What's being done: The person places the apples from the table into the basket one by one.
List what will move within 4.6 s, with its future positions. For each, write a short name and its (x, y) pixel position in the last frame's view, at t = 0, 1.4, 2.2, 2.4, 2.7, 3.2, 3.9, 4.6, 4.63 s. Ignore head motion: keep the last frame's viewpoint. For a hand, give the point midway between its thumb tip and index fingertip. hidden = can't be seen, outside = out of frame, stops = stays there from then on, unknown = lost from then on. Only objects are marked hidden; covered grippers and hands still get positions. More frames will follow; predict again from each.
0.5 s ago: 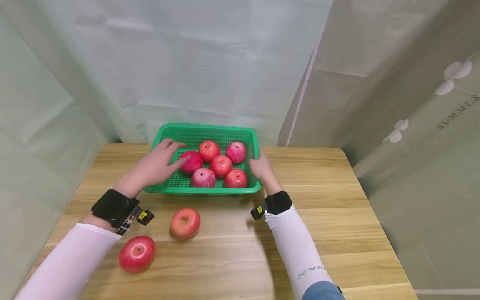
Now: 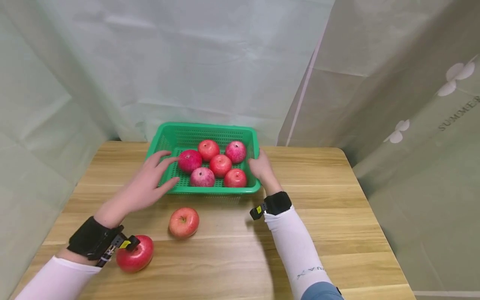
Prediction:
red apple: (135, 253) (135, 253) (136, 255) (136, 255) (137, 255) (136, 254) (136, 253) (136, 234) (137, 231)
left hand: (170, 170) (149, 242) (145, 259) (144, 261) (143, 259) (141, 258) (142, 256) (143, 242) (144, 240)

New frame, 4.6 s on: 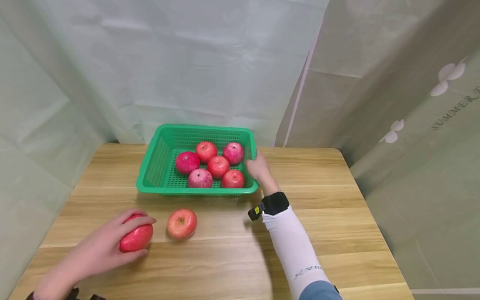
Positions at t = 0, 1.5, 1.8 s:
red apple: (135, 232) (163, 154) (166, 147)
left hand: (142, 241) (162, 156) (164, 148)

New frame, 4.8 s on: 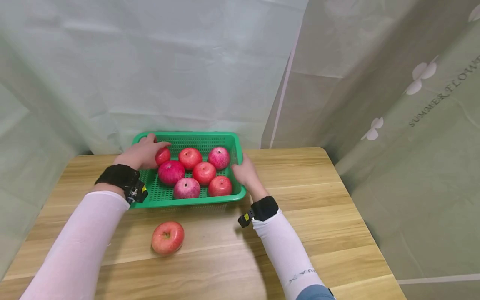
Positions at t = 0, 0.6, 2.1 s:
left hand: (158, 155) (156, 154) (169, 171)

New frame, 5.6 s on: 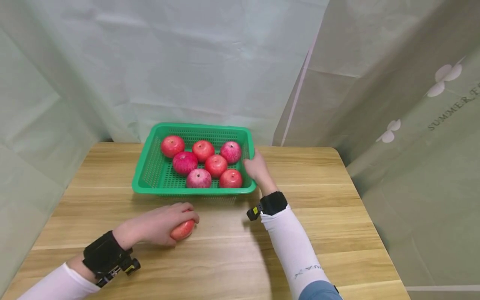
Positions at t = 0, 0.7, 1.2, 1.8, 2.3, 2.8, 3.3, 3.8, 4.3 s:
orange-red apple: (180, 226) (179, 227) (179, 227) (178, 220) (177, 207) (172, 180) (170, 171) (170, 173) (171, 177)
left hand: (178, 234) (177, 234) (178, 235) (180, 228) (179, 213) (174, 184) (173, 175) (171, 175) (172, 181)

